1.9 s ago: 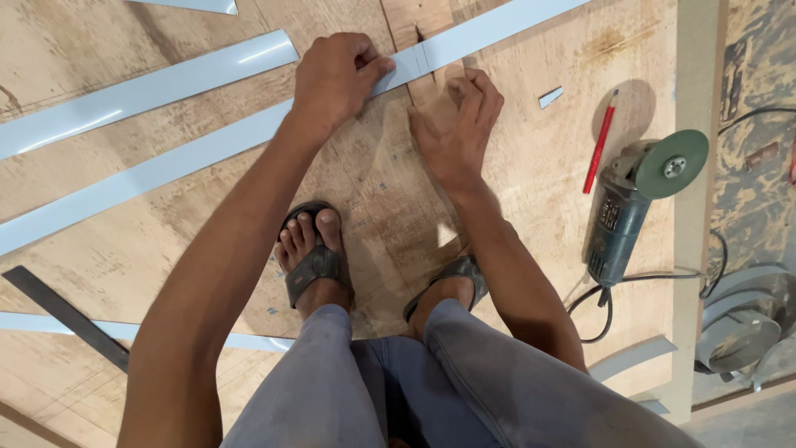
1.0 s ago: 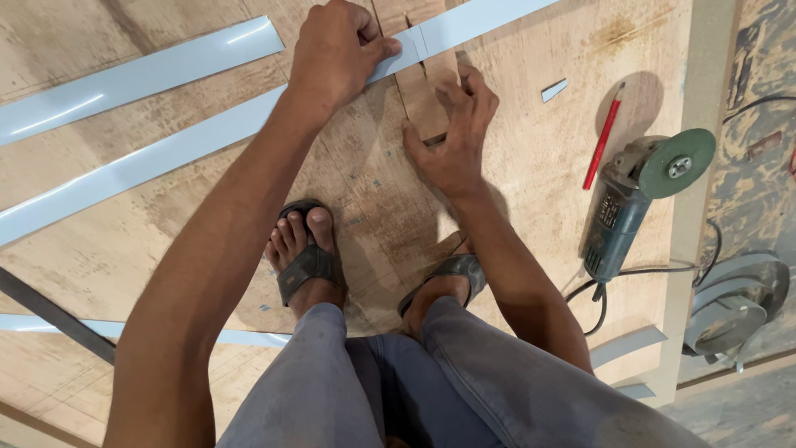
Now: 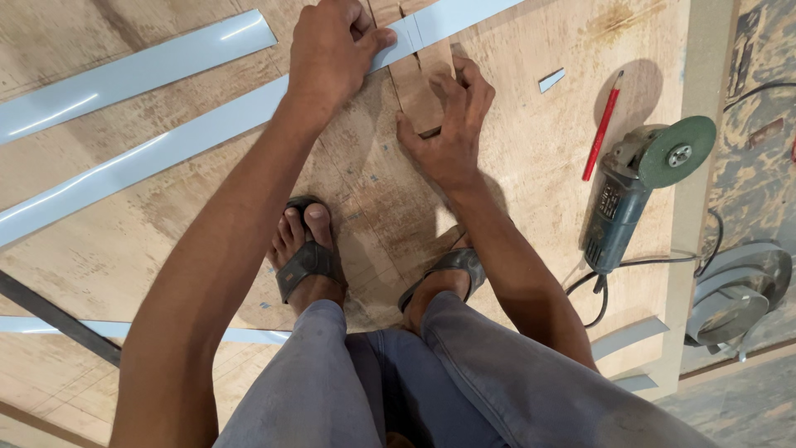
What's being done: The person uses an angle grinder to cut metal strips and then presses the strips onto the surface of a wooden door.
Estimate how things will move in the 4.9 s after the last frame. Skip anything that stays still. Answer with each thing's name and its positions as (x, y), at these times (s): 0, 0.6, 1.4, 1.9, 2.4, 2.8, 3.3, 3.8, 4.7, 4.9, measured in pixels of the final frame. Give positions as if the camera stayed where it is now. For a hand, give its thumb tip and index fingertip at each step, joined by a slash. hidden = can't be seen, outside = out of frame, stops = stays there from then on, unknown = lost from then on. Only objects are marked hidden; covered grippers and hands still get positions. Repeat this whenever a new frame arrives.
angle grinder with green disc: (624, 195) (624, 195) (627, 190) (684, 113) (548, 67) (524, 83) (496, 88) (483, 84) stops
small wooden plank: (418, 60) (418, 60) outside stops
long light-blue metal strip: (218, 127) (218, 126) (162, 151) (134, 165) (142, 158) (117, 173) (122, 167) (123, 171) (107, 178) (110, 176)
right hand: (400, 112)/(434, 73) (398, 112)/(433, 72) (600, 207)/(630, 198) (619, 167)/(650, 120) (532, 90)/(532, 64) (564, 77)/(515, 84) (462, 108)/(480, 84) (452, 100)/(469, 81) stops

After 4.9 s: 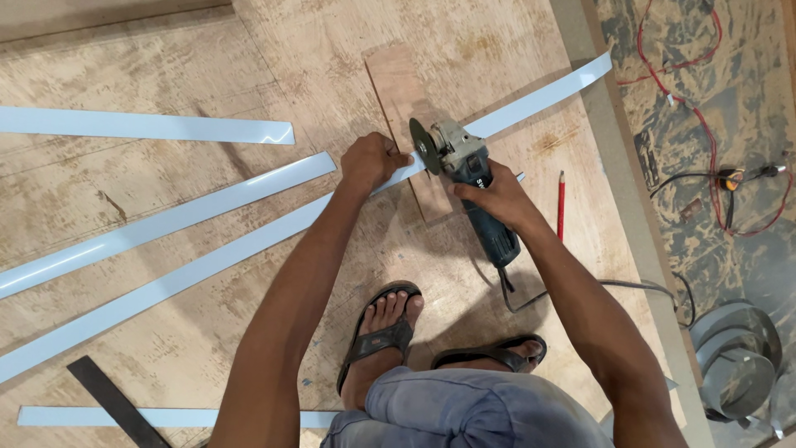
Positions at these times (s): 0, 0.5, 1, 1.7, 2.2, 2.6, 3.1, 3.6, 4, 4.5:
long light-blue metal strip: (218, 261) (220, 260) (222, 259) (224, 257) (227, 255) (227, 253) (227, 254) (231, 254) stops

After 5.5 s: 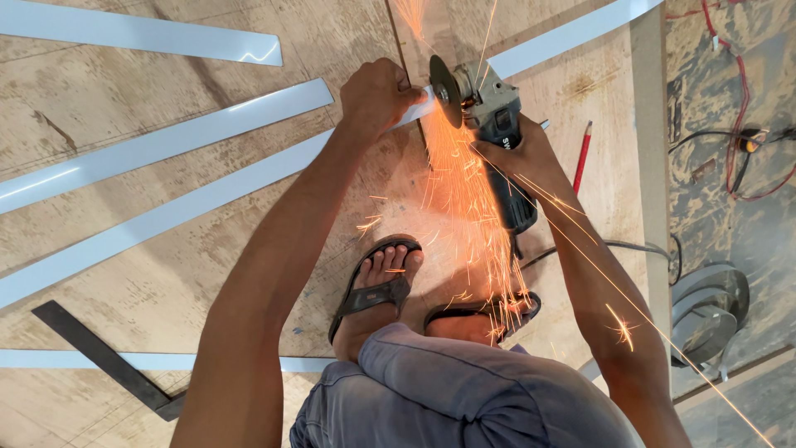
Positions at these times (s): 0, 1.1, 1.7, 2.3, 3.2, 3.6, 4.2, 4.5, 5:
angle grinder with green disc: (498, 132) (498, 134) (499, 136) (497, 136) (533, 143) (564, 158) (617, 168) (618, 169) (591, 161)
long light-blue metal strip: (221, 192) (225, 190) (231, 189) (225, 190) (223, 199) (266, 252) stops
shorter metal strip, light blue with silver back: hidden hidden hidden hidden (547, 48) (547, 48) (503, 34) (480, 27) (387, 41)
left hand: (423, 97)/(402, 98) (426, 97)/(404, 99) (425, 97)/(406, 99) (424, 95)/(403, 97) (419, 126)/(408, 131) (442, 174)/(437, 157) (481, 56)/(471, 59) (436, 87)/(433, 96) (427, 115)/(420, 123)
right hand: (476, 148)/(482, 132) (478, 153)/(484, 135) (477, 155)/(485, 136) (477, 156)/(483, 138) (510, 160)/(520, 144) (541, 171)/(550, 156) (604, 168)/(595, 160) (614, 169)/(603, 160) (581, 161)/(575, 150)

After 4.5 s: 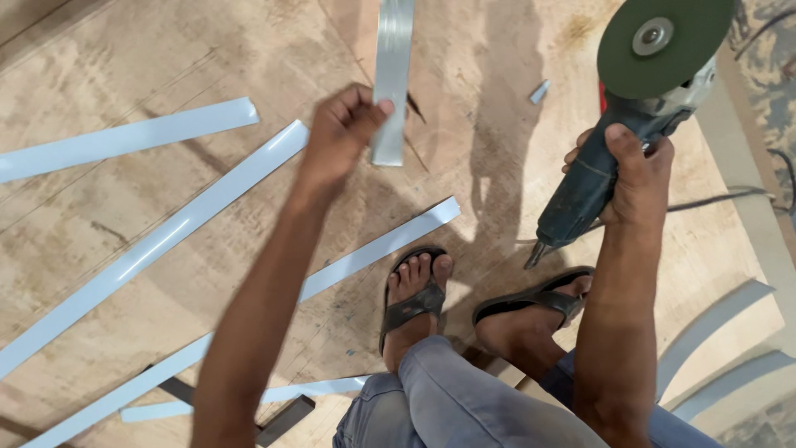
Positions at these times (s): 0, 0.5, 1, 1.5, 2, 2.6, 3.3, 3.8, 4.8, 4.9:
angle grinder with green disc: (622, 124) (585, 125) (600, 137) (516, 144) (498, 147) (494, 151) stops
shorter metal strip, light blue with silver back: (394, 37) (330, 74) (352, 87) (368, 104) (378, 114) (384, 117) (389, 118) (390, 120) (404, 131) (407, 131)
left hand: (389, 103)/(391, 110) (403, 125)/(400, 133) (421, 134)/(413, 136) (402, 123)/(403, 141) (401, 125)/(404, 145) (402, 120)/(407, 138) (402, 119)/(401, 144) (404, 119)/(402, 143) (396, 119)/(393, 146) (398, 117)/(391, 148)
right hand: (612, 127)/(605, 116) (568, 131)/(568, 115) (569, 145)/(576, 122) (519, 192)/(552, 147) (506, 190)/(530, 150) (500, 194)/(527, 157) (500, 203)/(521, 158) (501, 204)/(521, 158) (505, 194)/(529, 151) (505, 196)/(527, 151)

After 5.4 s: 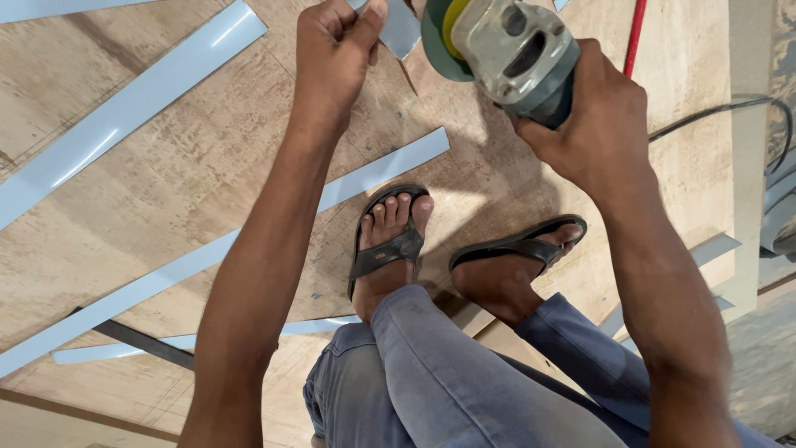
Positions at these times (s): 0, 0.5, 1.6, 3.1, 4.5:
angle grinder with green disc: (520, 57) (504, 60) (609, 38) (584, 16) (491, 74)
shorter metal strip, light blue with silver back: (398, 22) (393, 26) outside outside (133, 97)
left hand: (380, 2)/(373, 51) (376, 3)/(372, 52) outside/(400, 36) outside (380, 10)/(365, 12)
right hand: (518, 116)/(565, 62) (508, 122)/(550, 62) (562, 78)/(626, 12) (549, 83)/(610, 23) (491, 135)/(529, 78)

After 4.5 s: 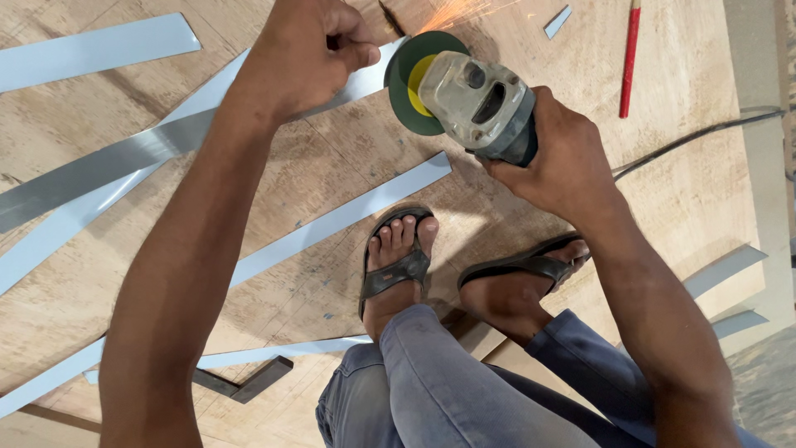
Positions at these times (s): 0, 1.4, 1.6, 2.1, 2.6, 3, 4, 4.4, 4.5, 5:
angle grinder with green disc: (483, 105) (490, 96) (492, 101) (527, 92) (557, 69) (515, 97) (501, 95) (511, 81) stops
shorter metal strip, light blue with silver back: (155, 146) (158, 169) (160, 173) (202, 163) (175, 187) (135, 203) (154, 104) (161, 69) stops
left hand: (374, 54)/(361, 56) (366, 48)/(358, 47) (361, 35)/(345, 40) (353, 41)/(351, 36) (366, 69)/(357, 60) (344, 62)/(340, 66) unknown
right hand: (486, 161)/(519, 107) (492, 154)/(530, 98) (495, 160)/(529, 103) (517, 156)/(557, 100) (529, 138)/(576, 78) (499, 159)/(540, 103) (488, 150)/(530, 105) (493, 139)/(536, 88) (495, 138)/(540, 85) (492, 134)/(534, 82)

